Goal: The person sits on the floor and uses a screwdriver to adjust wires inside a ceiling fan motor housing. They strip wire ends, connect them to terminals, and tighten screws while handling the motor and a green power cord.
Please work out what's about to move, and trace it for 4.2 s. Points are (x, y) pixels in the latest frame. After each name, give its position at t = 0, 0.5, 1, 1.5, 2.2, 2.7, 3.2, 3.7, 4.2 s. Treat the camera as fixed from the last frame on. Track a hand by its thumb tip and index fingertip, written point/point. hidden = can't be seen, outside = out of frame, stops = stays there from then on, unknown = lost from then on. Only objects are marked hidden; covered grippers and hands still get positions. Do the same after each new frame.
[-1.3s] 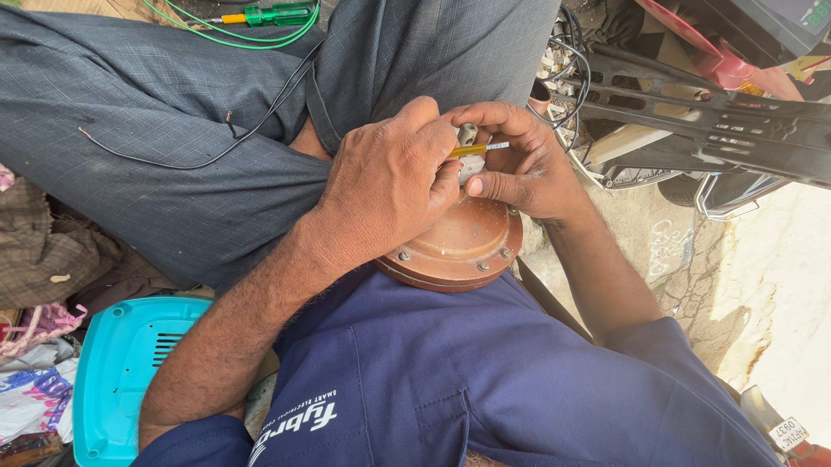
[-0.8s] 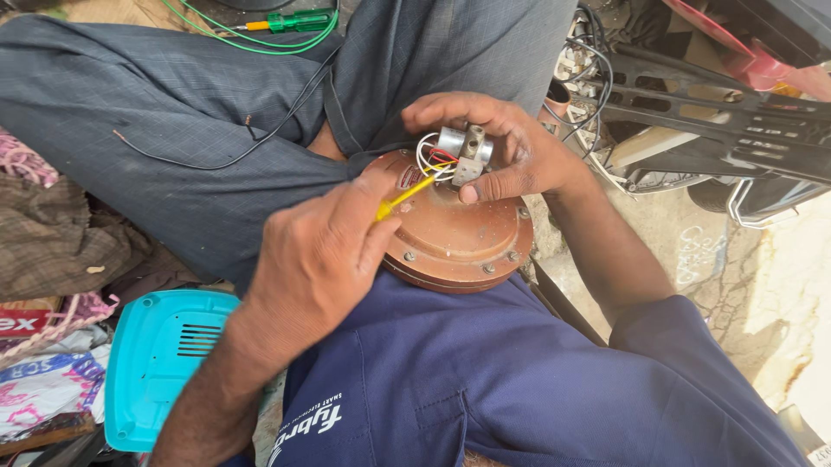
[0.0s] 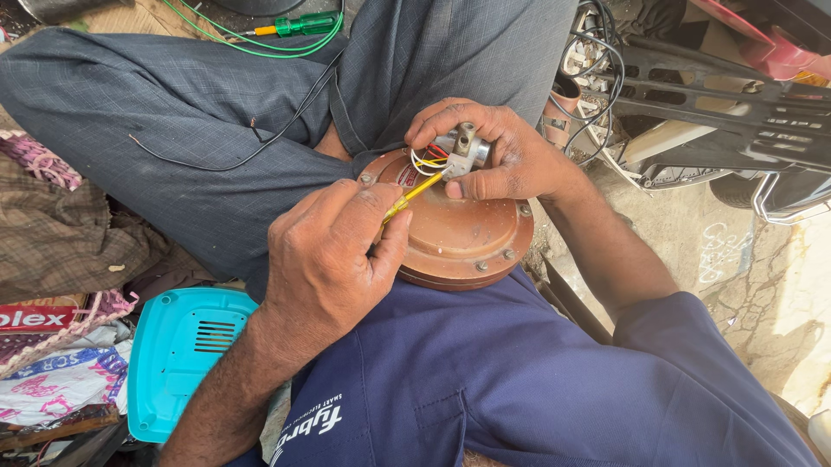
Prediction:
yellow screwdriver: (401, 204) (428, 187) (412, 181) (398, 167) (375, 162) (399, 171) (378, 179) (425, 212) (443, 194)
brown ceiling fan motor: (452, 217) (458, 217) (454, 217) (441, 209) (436, 206) (442, 215) (459, 217) (460, 226) (467, 223)
left hand: (407, 215)/(396, 190) (420, 230)/(430, 193) (404, 202)/(402, 175) (386, 172)/(383, 151) (381, 169)/(384, 155) (394, 179)/(399, 156) (381, 211)/(385, 173) (421, 234)/(411, 205) (427, 241)/(426, 206)
right hand: (447, 197)/(421, 145) (440, 192)/(421, 139) (443, 186)/(425, 135) (431, 179)/(418, 132) (429, 174)/(415, 129) (434, 181)/(423, 129) (465, 194)/(441, 144) (466, 199)/(438, 151) (459, 196)/(442, 145)

